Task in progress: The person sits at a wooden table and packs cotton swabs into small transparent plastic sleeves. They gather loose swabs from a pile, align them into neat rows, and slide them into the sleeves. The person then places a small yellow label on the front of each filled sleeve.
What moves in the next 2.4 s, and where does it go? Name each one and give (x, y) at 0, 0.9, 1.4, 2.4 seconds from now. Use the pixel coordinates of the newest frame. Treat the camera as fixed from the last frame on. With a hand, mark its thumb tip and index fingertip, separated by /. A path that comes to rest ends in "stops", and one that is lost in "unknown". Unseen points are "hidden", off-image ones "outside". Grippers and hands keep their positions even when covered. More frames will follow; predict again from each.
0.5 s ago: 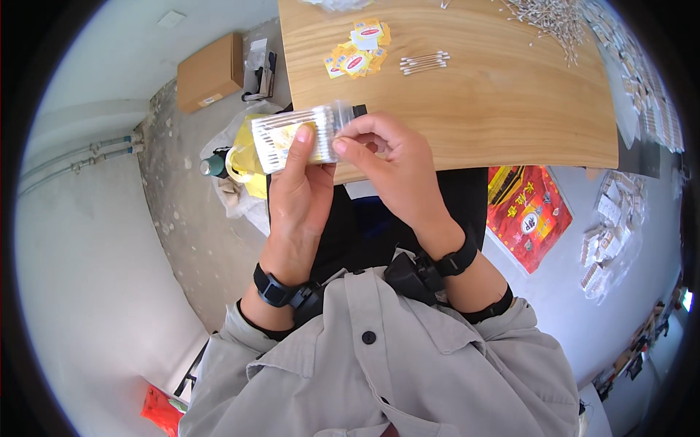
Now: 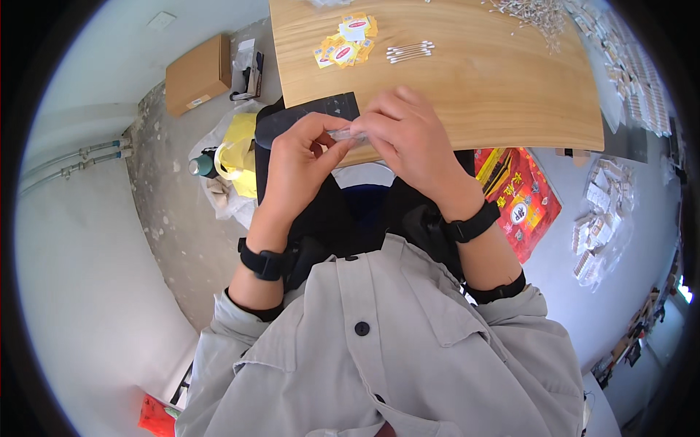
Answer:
clear plastic sleeve of cotton swabs: (343, 137) (361, 146) (357, 148) (350, 140)
left hand: (348, 144)/(345, 122) (350, 149)/(350, 141) (351, 144)/(350, 139) (334, 131)/(340, 137)
right hand: (370, 133)/(362, 129) (376, 146)/(376, 140) (366, 143)/(365, 140) (362, 119)/(360, 135)

